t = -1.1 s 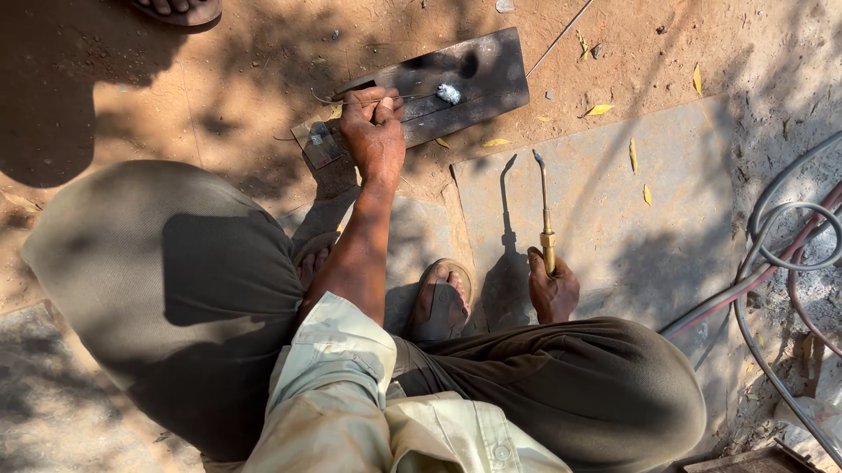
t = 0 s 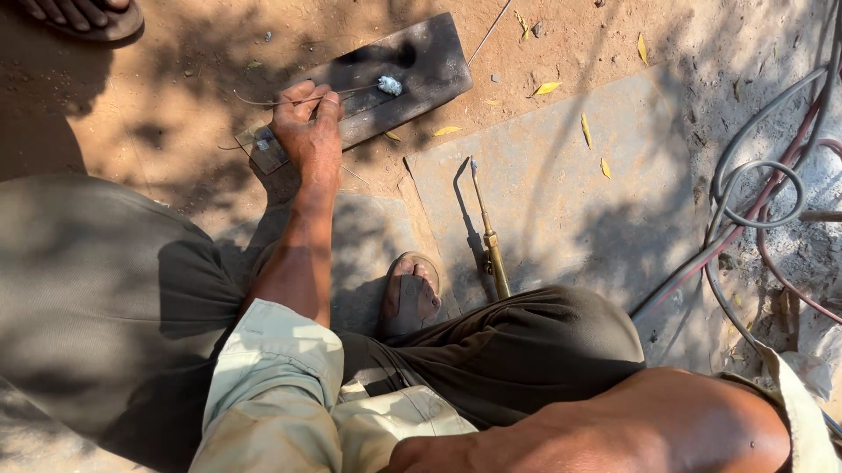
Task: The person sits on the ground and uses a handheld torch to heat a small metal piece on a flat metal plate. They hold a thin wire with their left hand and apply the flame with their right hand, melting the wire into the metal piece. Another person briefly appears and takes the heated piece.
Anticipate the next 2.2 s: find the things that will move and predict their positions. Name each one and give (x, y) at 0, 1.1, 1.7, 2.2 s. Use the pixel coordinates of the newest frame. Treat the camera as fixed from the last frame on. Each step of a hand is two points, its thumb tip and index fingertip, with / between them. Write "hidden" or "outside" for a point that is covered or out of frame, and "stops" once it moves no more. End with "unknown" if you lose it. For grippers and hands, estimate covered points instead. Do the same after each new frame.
brass gas torch: (491, 238) (607, 328) (651, 343) (635, 396)
thin wire with small metal piece on its tip: (342, 91) (412, 122) (505, 104) (525, 138)
left hand: (334, 84)/(311, 71) (398, 118)/(391, 109) (493, 98)/(488, 84) (530, 130)/(525, 116)
right hand: outside/(421, 459) outside outside outside

